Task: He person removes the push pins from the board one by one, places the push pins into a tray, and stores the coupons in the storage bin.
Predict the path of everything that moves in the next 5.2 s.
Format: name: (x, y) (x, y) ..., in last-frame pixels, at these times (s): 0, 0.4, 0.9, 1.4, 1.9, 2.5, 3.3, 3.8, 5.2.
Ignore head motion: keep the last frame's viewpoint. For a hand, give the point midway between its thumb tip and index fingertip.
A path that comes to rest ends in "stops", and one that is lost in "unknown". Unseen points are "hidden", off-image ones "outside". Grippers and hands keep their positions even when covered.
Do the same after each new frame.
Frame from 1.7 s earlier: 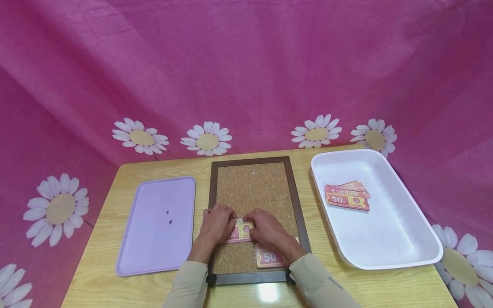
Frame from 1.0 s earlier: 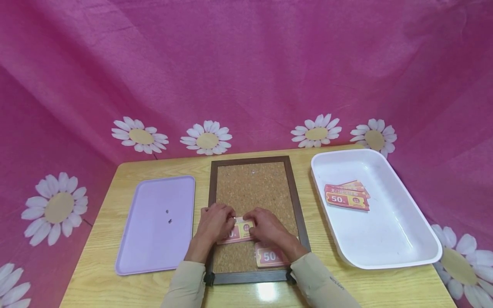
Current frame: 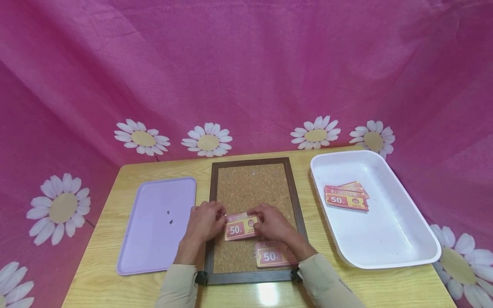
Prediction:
pink and yellow coupon: (242, 226) (247, 222) (256, 215) (266, 209) (281, 202) (303, 196) (329, 191) (337, 188) (343, 196)
small metal push pin: (225, 215) (222, 215) (220, 216) (213, 217) (198, 220) (178, 225) (162, 228) (161, 223) (161, 223)
left hand: (230, 212) (226, 213) (223, 214) (217, 215) (204, 217) (183, 221) (169, 224) stops
right hand: (254, 216) (258, 212) (267, 208) (277, 201) (292, 195) (315, 188) (342, 184) (351, 181) (356, 193)

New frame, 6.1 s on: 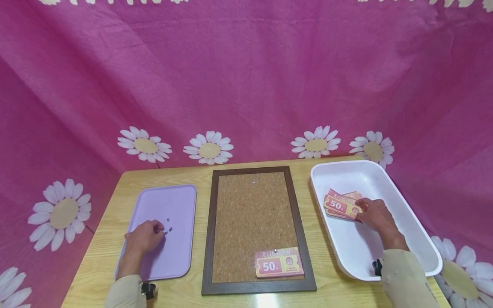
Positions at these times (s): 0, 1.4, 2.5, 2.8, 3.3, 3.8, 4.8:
left hand: (168, 229) (184, 226) (209, 230) (216, 233) (223, 235) (233, 238) (262, 244)
right hand: (357, 207) (337, 197) (313, 214) (311, 219) (302, 228) (295, 239) (290, 252)

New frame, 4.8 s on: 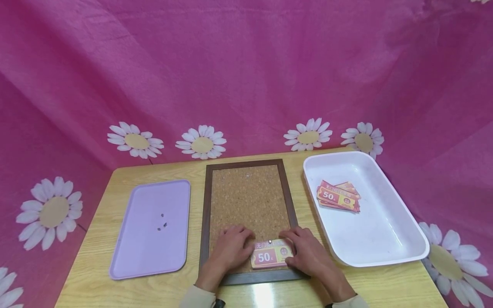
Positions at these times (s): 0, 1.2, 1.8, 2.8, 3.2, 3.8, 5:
small metal push pin: (270, 241) (270, 241) hidden hidden hidden hidden (257, 237)
left hand: (256, 236) (272, 236) (272, 235) (272, 236) (272, 236) (271, 235) (259, 232)

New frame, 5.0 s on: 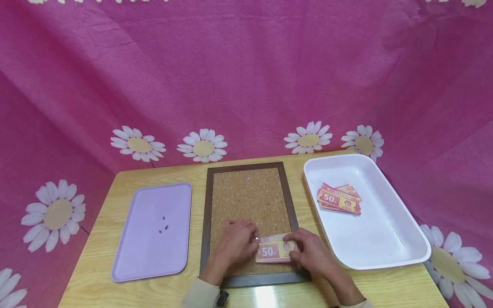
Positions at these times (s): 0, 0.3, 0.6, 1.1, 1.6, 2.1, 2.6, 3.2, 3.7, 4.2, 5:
pink and yellow coupon: (277, 248) (281, 246) (285, 239) (294, 229) (302, 220) (313, 210) (323, 200) (333, 195) (337, 191) (336, 190) (334, 198)
small metal push pin: (257, 239) (249, 237) (239, 236) (220, 232) (196, 230) (172, 234) (158, 238) (151, 238) (150, 235) (153, 232) hidden
left hand: (259, 234) (252, 234) (242, 233) (223, 229) (200, 227) (177, 231) (163, 234) (157, 234) (156, 232) (159, 228) (162, 233)
right hand: (289, 243) (292, 240) (296, 235) (305, 223) (316, 213) (329, 202) (339, 193) (350, 190) (352, 185) (349, 184) (343, 196)

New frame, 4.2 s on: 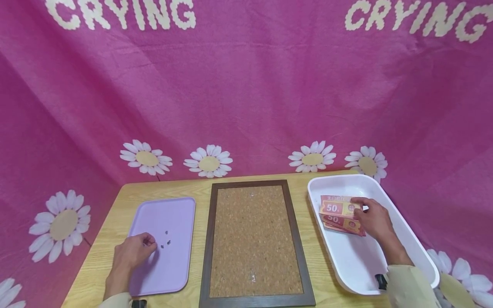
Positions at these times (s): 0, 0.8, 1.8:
right hand: (353, 203) (348, 215) (347, 217)

